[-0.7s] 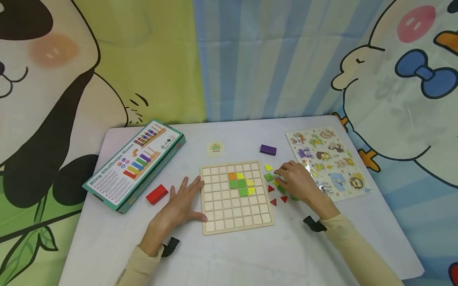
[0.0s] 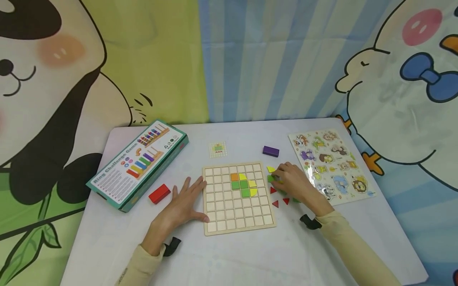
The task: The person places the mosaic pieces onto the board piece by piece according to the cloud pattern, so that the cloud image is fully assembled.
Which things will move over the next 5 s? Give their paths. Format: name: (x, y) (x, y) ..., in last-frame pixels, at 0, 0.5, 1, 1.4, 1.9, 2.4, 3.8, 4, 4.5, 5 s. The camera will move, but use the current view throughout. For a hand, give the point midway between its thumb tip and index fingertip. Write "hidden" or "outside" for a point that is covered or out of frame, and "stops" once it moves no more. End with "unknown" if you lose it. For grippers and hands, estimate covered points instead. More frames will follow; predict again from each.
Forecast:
green square tile: (270, 179) (271, 178) (268, 176) (242, 188) (237, 193) stops
yellow quarter-circle tile: (270, 169) (270, 169) (270, 169) (270, 169) (270, 169) (270, 169) (269, 166) (261, 164) (234, 172) (226, 177)
right hand: (270, 180) (271, 180) (267, 179) (241, 189) (236, 195) (236, 194) (269, 169) (261, 167) (233, 174) (225, 179)

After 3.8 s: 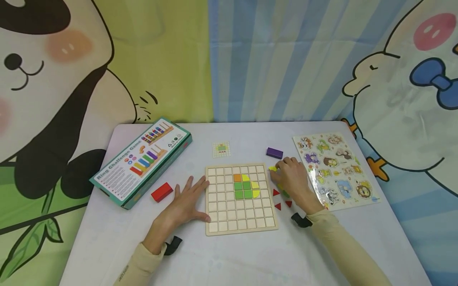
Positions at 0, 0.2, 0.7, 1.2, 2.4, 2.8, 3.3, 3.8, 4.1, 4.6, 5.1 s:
yellow quarter-circle tile: (273, 168) (265, 166) (237, 173) (229, 178) stops
green square tile: (286, 193) (286, 193) (286, 193) (286, 193) (286, 193) (286, 193) (286, 193) (288, 192) (287, 191) (253, 181) (232, 186)
right hand: (272, 171) (264, 169) (236, 174) (228, 179) (245, 171) (276, 172) (283, 187) (288, 196) (288, 193) (253, 182) (232, 187)

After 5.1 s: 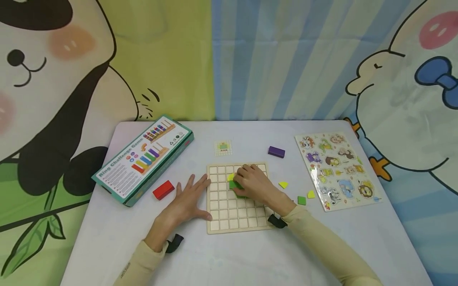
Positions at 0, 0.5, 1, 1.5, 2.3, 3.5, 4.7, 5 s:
green square tile: (301, 200) (301, 200) (301, 200) (301, 200) (303, 199) (232, 192) stops
right hand: (233, 185) (231, 186) (242, 183) (288, 186) (303, 203) (233, 194) (232, 196) (245, 188)

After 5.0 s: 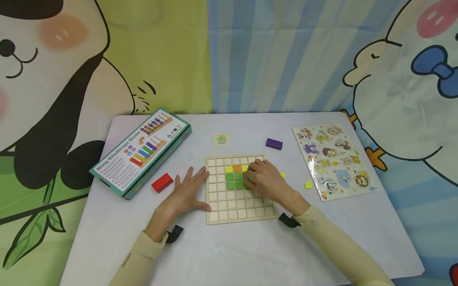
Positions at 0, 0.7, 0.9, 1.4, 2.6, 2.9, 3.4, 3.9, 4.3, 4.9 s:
yellow quarter-circle tile: (283, 176) (280, 175) (281, 175) (280, 175) (221, 177) stops
right hand: (243, 180) (280, 178) (281, 178) (282, 177) (221, 179) (221, 180) (220, 180) (238, 174) (272, 170) (297, 177)

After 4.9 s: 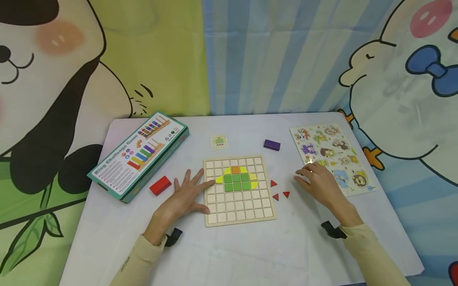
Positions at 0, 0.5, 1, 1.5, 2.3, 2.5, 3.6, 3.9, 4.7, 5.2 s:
yellow quarter-circle tile: (306, 186) (306, 186) (306, 185) (304, 184) (304, 182) (301, 179) (220, 187) stops
right hand: (295, 178) (306, 182) (307, 187) (304, 186) (305, 186) (301, 184) (221, 188) (220, 190) (218, 189) (255, 172)

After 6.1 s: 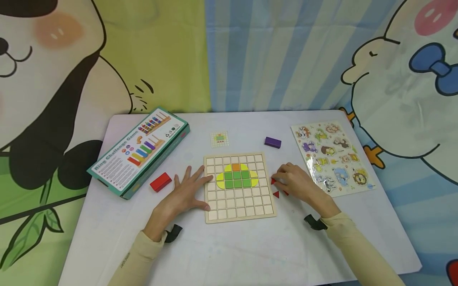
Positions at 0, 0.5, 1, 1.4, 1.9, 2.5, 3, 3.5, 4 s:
red triangle tile: (273, 181) (272, 179) (235, 190) (230, 194) stops
right hand: (272, 182) (271, 181) (234, 191) (228, 195) (228, 196) (232, 193) (228, 198) (235, 195) (229, 198)

